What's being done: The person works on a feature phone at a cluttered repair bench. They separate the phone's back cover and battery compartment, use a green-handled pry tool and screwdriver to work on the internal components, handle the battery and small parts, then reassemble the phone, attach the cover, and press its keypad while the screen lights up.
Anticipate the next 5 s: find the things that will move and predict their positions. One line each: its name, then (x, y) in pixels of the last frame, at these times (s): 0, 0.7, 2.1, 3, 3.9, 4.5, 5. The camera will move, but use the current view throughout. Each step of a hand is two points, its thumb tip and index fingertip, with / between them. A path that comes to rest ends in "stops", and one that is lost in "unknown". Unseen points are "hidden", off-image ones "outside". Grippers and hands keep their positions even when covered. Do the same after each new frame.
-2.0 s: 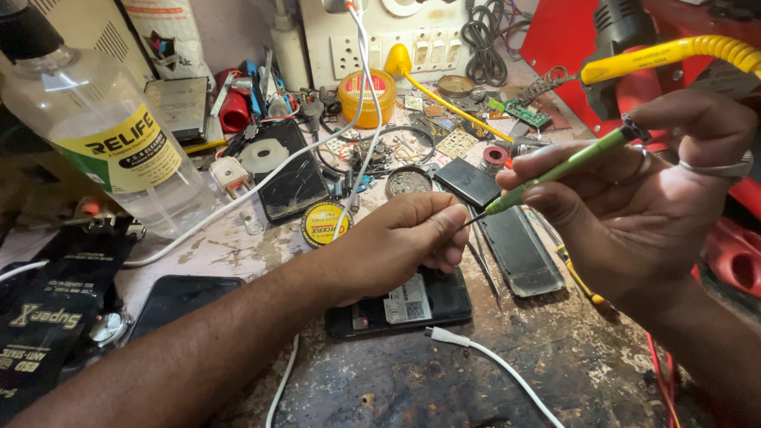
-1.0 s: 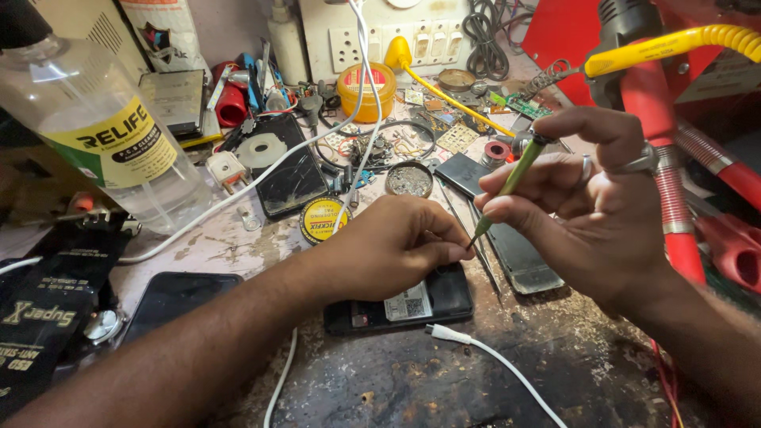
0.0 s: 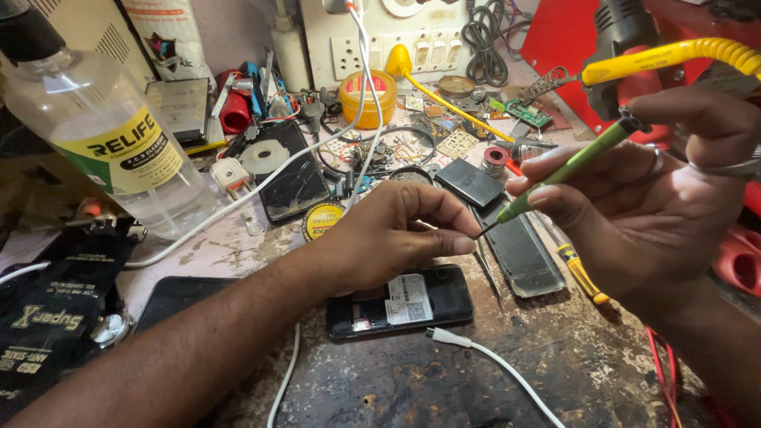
green-handled screwdriver: (561, 174) (582, 172) (512, 188) (493, 204) (480, 203) (478, 216) (482, 216)
left hand: (467, 246)/(471, 237) (470, 233)/(480, 234) (451, 261)/(465, 263) (445, 274)/(461, 265) (444, 273)/(436, 261) stops
right hand: (536, 195)/(576, 132) (550, 187)/(591, 134) (497, 214)/(546, 139) (488, 231)/(516, 165) (482, 237)/(499, 167) (476, 244)/(494, 178) (481, 241)/(503, 179)

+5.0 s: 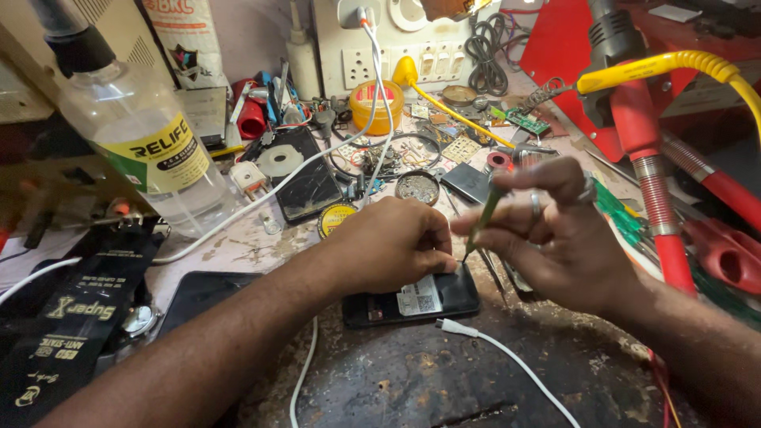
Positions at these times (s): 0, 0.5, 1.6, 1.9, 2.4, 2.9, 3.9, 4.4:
green-handled screwdriver: (484, 218) (485, 208) (517, 212) (537, 177) (534, 189) (535, 192) (571, 185) (553, 205)
black feature phone with open back: (411, 297) (407, 293) (404, 259) (457, 264) (463, 265) (463, 264) (454, 289) (453, 289)
left hand: (450, 270)/(440, 259) (400, 351)/(412, 265) (455, 248)/(427, 214) (488, 238)/(499, 204) (497, 240)/(499, 195) (491, 241)/(489, 190) (484, 255)/(492, 228) (482, 251)/(491, 224)
right hand: (484, 241)/(504, 182) (482, 236)/(512, 165) (493, 233)/(488, 228) (512, 193)/(506, 190) (506, 203)/(502, 193) (505, 207)/(509, 186) (551, 204)/(656, 149) (527, 229)/(617, 196)

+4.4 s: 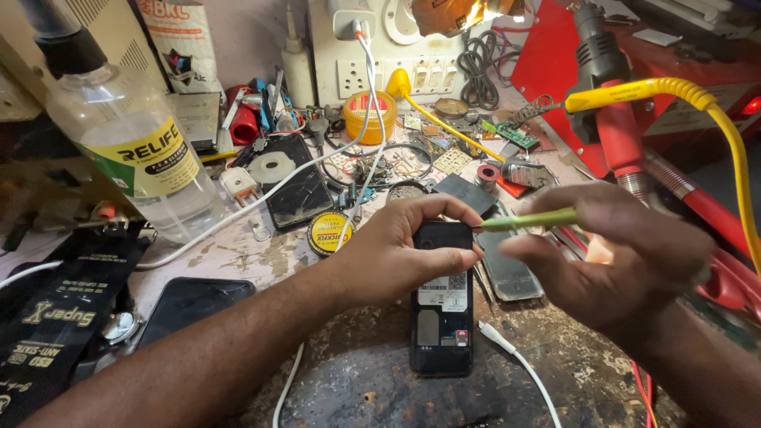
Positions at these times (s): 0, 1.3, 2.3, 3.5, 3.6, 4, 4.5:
green-handled screwdriver: (541, 219) (493, 197) (498, 201) (500, 200) (501, 202) (568, 152) (520, 243)
black feature phone with open back: (442, 300) (431, 307) (432, 309) (430, 307) (430, 310) (442, 305) (409, 300)
left hand: (471, 262)/(480, 235) (456, 266)/(462, 245) (458, 271)/(463, 250) (459, 270)/(462, 250) (465, 272)/(467, 252) (466, 267)/(442, 231) (448, 300)/(428, 248)
right hand: (515, 241)/(603, 211) (484, 224)/(531, 170) (485, 227)/(539, 168) (490, 225)/(537, 167) (490, 225)/(540, 165) (544, 179)/(590, 114) (491, 257)/(483, 242)

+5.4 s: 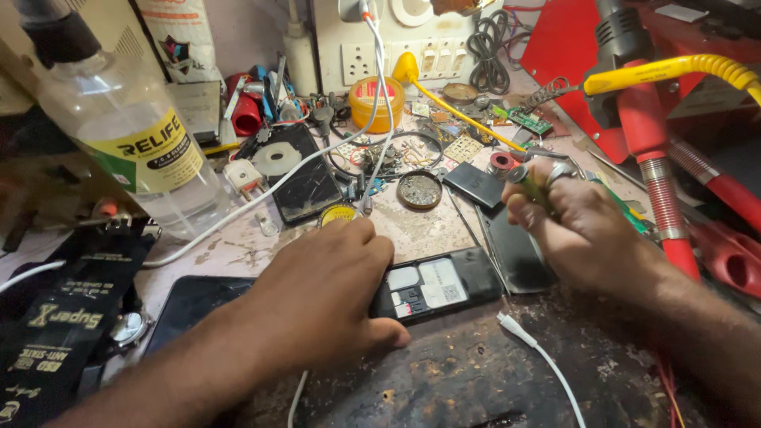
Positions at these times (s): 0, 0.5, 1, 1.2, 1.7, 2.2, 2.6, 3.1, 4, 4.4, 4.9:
green-handled screwdriver: (535, 194) (524, 198) (497, 226) (501, 231) (502, 233) (514, 187) (544, 200) (522, 224) (501, 231) (505, 236) (501, 229)
black feature phone with open back: (430, 288) (405, 271) (409, 299) (411, 300) (427, 328) (422, 334) (423, 337) (424, 339) (424, 344) stops
left hand: (407, 343)/(377, 269) (416, 235)/(428, 218) (443, 255)/(453, 238) (444, 261)/(449, 246) (458, 282)/(461, 248) (452, 282)/(460, 257) (450, 286)/(458, 263) (450, 287)/(459, 267) (450, 296)/(453, 242) (447, 295)/(444, 237) (448, 302)/(452, 271)
right hand: (510, 206)/(518, 218) (505, 213)/(493, 210) (476, 241)/(470, 238) (482, 239)/(475, 233) (477, 252)/(471, 242) (513, 203)/(493, 191) (539, 205)/(606, 132) (525, 234)/(603, 190) (507, 246)/(565, 195) (489, 260)/(545, 199) (488, 258)/(545, 188)

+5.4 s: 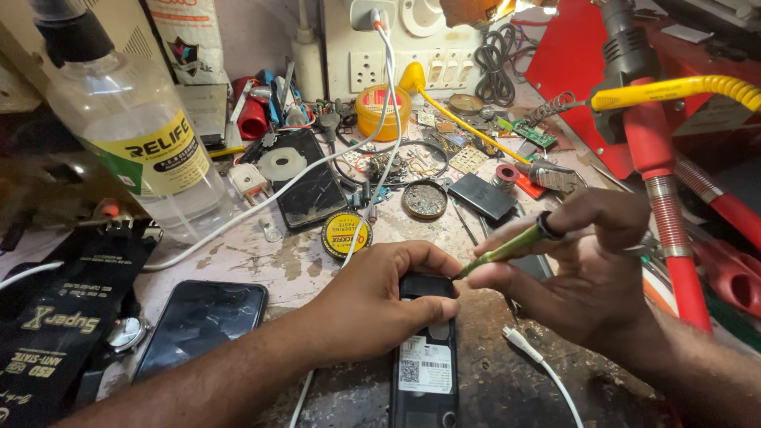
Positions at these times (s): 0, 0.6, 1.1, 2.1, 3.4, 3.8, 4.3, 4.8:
green-handled screwdriver: (505, 250) (492, 245) (497, 233) (495, 232) (478, 223) (530, 199) (512, 230) (506, 246)
left hand: (447, 310)/(453, 284) (451, 309)/(452, 283) (448, 310)/(449, 258) (455, 334)/(443, 262) (460, 340)/(458, 282) stops
right hand: (490, 277)/(547, 211) (479, 278)/(533, 221) (483, 257)/(547, 186) (492, 239)/(492, 223) (484, 253)/(470, 234) (522, 221)/(571, 143) (510, 249)/(575, 182) (501, 268)/(560, 208)

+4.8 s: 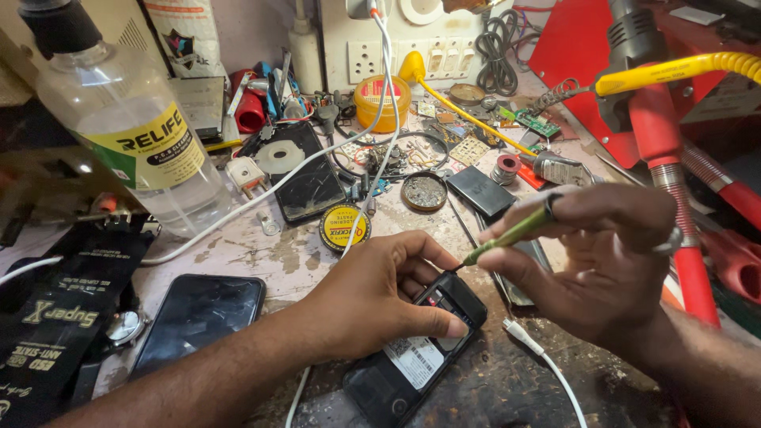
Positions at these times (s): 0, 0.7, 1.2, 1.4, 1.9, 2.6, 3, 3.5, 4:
green-handled screwdriver: (507, 238) (495, 251) (501, 246) (504, 247) (500, 247) (483, 240) (472, 257) (466, 249) (472, 232)
black feature phone with open back: (415, 352) (411, 352) (411, 353) (411, 354) (407, 356) (403, 356) stops
left hand: (457, 332)/(458, 279) (453, 336)/(457, 282) (456, 337)/(457, 283) (453, 338)/(454, 284) (450, 336)/(454, 284) (447, 337)/(443, 282) (448, 338)/(453, 280) (438, 334)/(440, 287) (445, 332)/(446, 282)
right hand: (503, 260)/(562, 199) (524, 269)/(547, 225) (531, 254)/(568, 223) (529, 255)/(571, 216) (521, 256)/(565, 218) (472, 274)/(530, 209) (460, 284)/(509, 227) (445, 282)/(506, 220) (445, 267)/(505, 189)

